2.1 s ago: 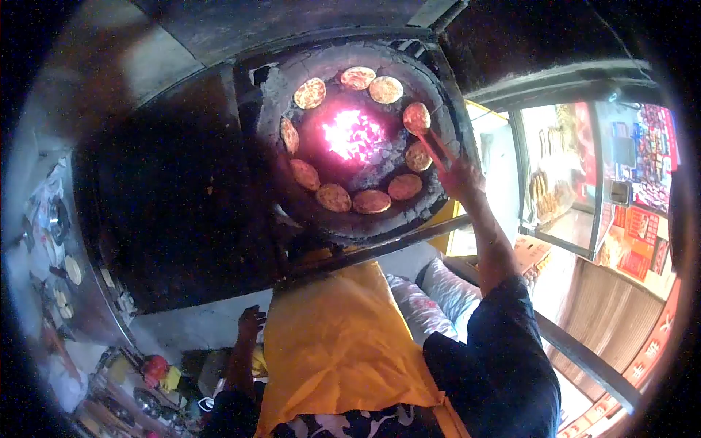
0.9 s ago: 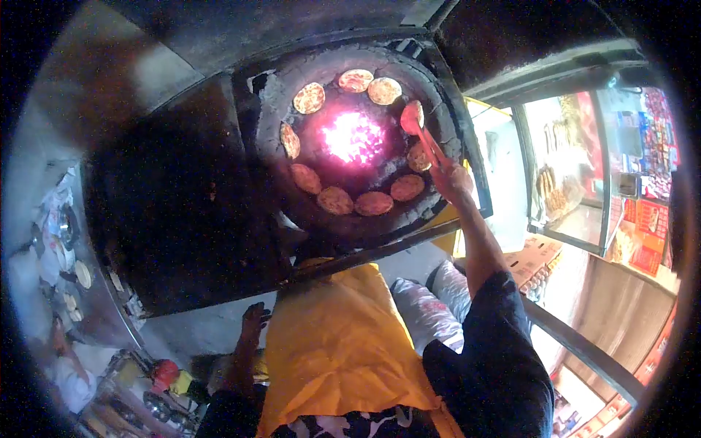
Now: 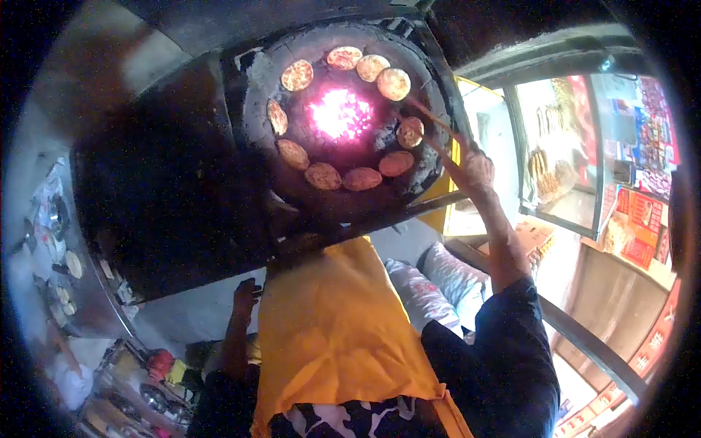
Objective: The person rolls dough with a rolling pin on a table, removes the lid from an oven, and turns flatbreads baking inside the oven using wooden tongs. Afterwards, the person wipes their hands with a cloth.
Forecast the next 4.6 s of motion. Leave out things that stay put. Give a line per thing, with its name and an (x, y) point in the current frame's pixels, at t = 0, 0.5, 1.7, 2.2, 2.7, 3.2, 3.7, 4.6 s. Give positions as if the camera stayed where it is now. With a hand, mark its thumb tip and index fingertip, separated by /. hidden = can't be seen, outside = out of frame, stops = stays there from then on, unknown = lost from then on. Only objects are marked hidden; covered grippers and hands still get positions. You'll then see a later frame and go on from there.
wooden tongs: (441, 140) (425, 137) (440, 132) (448, 167) (419, 163) (423, 156) (427, 164) (395, 186)
round flatbread: (410, 132) (410, 132) (408, 111) (406, 119) stops
right hand: (448, 157)/(456, 138) (432, 142)/(436, 132) (446, 150)/(440, 134) (450, 186)/(449, 167) (445, 165)/(440, 152) (430, 171)/(422, 146) (450, 178)/(454, 165) (429, 194)/(421, 171)

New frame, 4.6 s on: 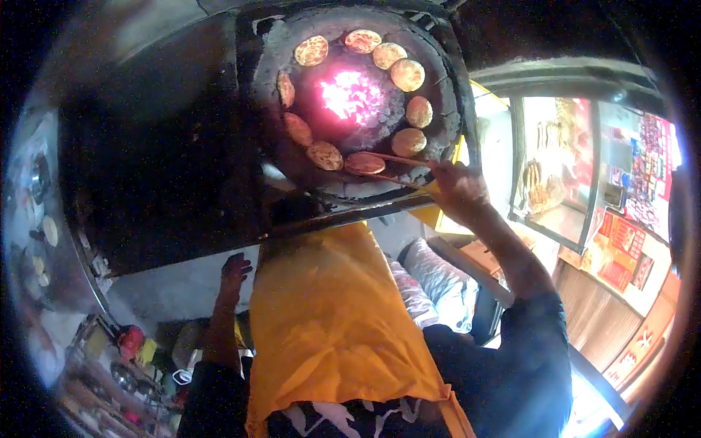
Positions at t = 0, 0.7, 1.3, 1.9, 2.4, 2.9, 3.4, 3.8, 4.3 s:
wooden tongs: (407, 173) (411, 163) (415, 180) (380, 169) (387, 183) (381, 194) (379, 191) (348, 171) (328, 146)
round flatbread: (364, 163) (368, 160) (380, 158) stops
round flatbread: (324, 155) (324, 155) (324, 155) (324, 155) (346, 151) (352, 158) stops
right hand: (440, 186)/(435, 162) (441, 176)/(435, 157) (438, 212)/(426, 191) (406, 178)/(406, 163) (404, 213)/(406, 201) (398, 207)/(389, 219) (404, 223)/(395, 219) (359, 183)/(367, 174) (341, 161)/(355, 138)

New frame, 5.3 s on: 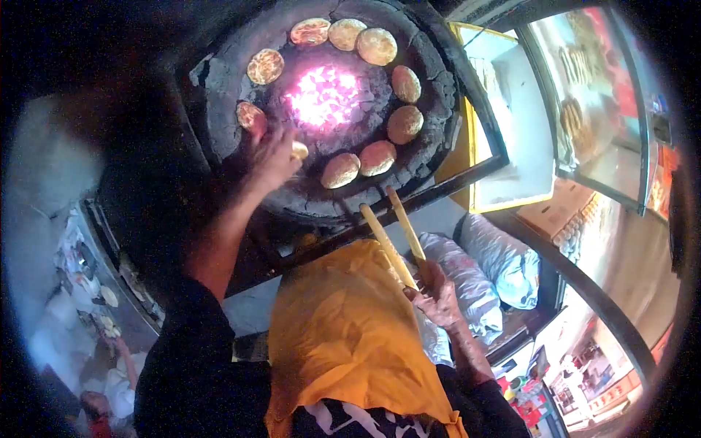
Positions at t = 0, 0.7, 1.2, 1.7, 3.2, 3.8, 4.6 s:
wooden tongs: (396, 239) (362, 208) (265, 166) (268, 170) (297, 37) (283, 69) (240, 152)
round flatbread: (296, 150) (294, 171) stops
round flatbread: (251, 117) (251, 117) (251, 117) (263, 117) (259, 139) stops
round flatbread: (265, 66) (265, 66) (265, 66) (265, 66) (265, 66) (266, 83) (250, 100)
left hand: (298, 162)/(293, 131) (291, 274)/(283, 275) (241, 310)/(242, 310) (236, 304)/(239, 307) (252, 317)/(257, 316) (257, 314)/(260, 312) (252, 311)/(254, 307)
right hand: (409, 292)/(421, 265) (384, 253)/(403, 214) (267, 186)/(290, 171) (277, 197)/(276, 200) (317, 35)/(317, 14) (298, 82)/(315, 59) (255, 216)/(267, 197)

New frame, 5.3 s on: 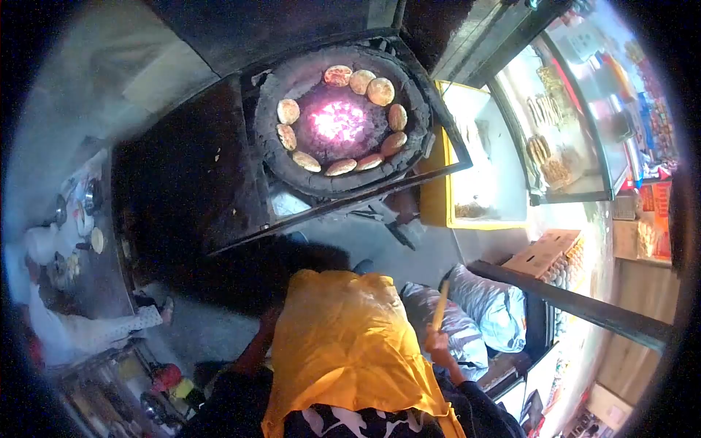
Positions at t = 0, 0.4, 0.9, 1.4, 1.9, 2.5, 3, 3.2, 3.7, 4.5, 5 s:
wooden tongs: (440, 307) (483, 202) (436, 115) (364, 58) (365, 62) (346, 68) (355, 78) (347, 72) (380, 69) (398, 79) (437, 169)
round flatbread: (337, 76) (337, 76) (337, 76) (337, 76) (335, 76) (323, 80) (334, 77) (325, 72) (334, 73) stops
left hand: (279, 303)/(284, 307) (282, 306)/(288, 310) (280, 311)/(286, 314) (323, 334)/(329, 335) (333, 333)/(340, 334) (334, 333)/(340, 331) (340, 329)/(341, 332) (339, 330)/(341, 334) (345, 330)/(347, 334) (328, 334)/(331, 338) (278, 337)/(281, 339)
right hand: (428, 325)/(429, 328) (471, 240)/(473, 243) (454, 135)/(467, 123) (381, 62)/(387, 57) (380, 64)/(383, 55) (359, 71)/(361, 64) (366, 93)/(361, 82) (357, 75)/(353, 76) (394, 77)/(402, 68) (407, 88)/(414, 83) (431, 210)/(447, 197)

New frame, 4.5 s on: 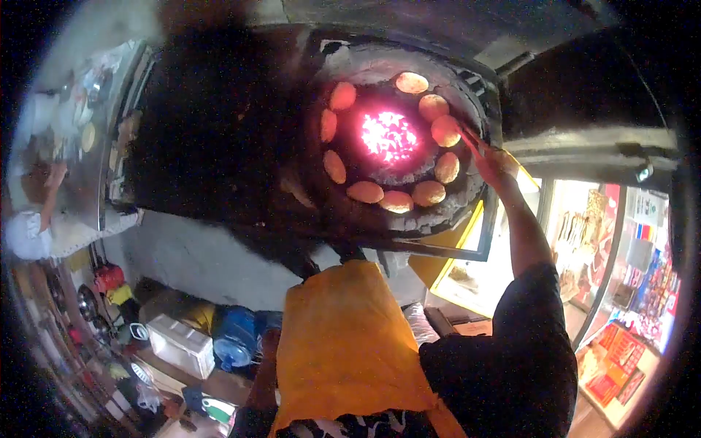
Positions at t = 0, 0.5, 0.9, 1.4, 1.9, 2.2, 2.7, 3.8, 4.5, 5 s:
wooden tongs: (474, 140) (458, 273) (356, 362) (426, 354) (362, 355) (419, 329) (478, 163) (473, 148) (332, 322) (360, 319)
black metal oven lid: (214, 129) (214, 129) (214, 129) (214, 129) (214, 129) (214, 129) (214, 129) (214, 129) (211, 122) (252, 123)
dirty grey rag: (131, 126) (131, 126) (131, 126) (131, 126) (131, 126) (131, 126) (131, 126) (131, 126) (133, 123) (152, 120)
left hand: (278, 330)/(279, 333) (230, 309)/(232, 311) (215, 306)/(220, 310) (240, 325)/(242, 320) (230, 320)/(232, 319) (238, 309)/(240, 309) (273, 324)/(275, 321) (159, 230)/(165, 231) (131, 118)/(137, 118) (155, 122)/(161, 126)
right hand: (478, 157)/(487, 154) (429, 303)/(449, 297) (349, 371)/(352, 371) (414, 369)/(399, 362) (353, 370)/(357, 370) (403, 354)/(403, 353) (483, 181)/(489, 173) (468, 174)/(479, 180) (318, 345)/(328, 350) (347, 337)/(352, 341)

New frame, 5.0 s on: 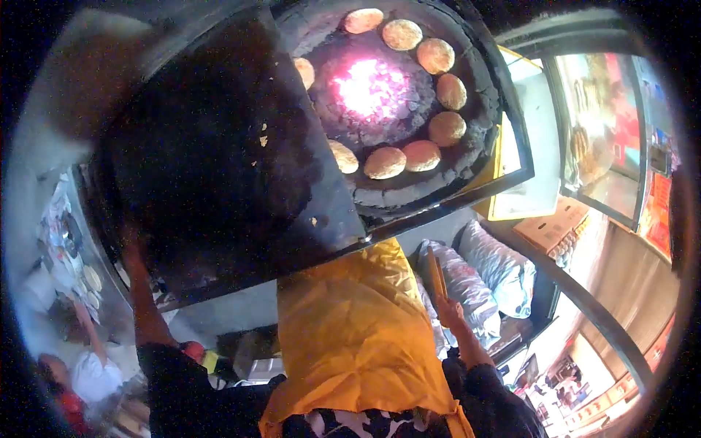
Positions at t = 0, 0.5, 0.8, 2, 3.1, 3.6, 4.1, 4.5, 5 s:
wooden tongs: (436, 279) (430, 266) (430, 265) (382, 336) (354, 365) (377, 406) (402, 413) stops
black metal oven lid: (225, 164) (373, 108) (406, 115) (411, 121) stops
pink polka-dot cloth: hidden hidden hidden hidden (376, 412) (376, 412) (376, 412) (377, 413) (352, 416)
dirty grey rag: (131, 232) (214, 169) (273, 148) (269, 156) stops
left hand: (135, 233)/(143, 229) (199, 169)/(210, 164) (243, 150)/(250, 150) (239, 295)/(237, 295) (307, 296)/(302, 297) (259, 292)/(254, 295) (299, 339)/(293, 339) (295, 355)/(289, 355) (338, 391)/(338, 381)
right hand: (433, 304)/(438, 303) (436, 285)/(432, 294) (435, 283)/(434, 296) (379, 365)/(368, 368) (335, 381)/(338, 378) (360, 407)/(357, 404) (370, 411)/(366, 409) (371, 412)/(370, 409) outside/(349, 437)

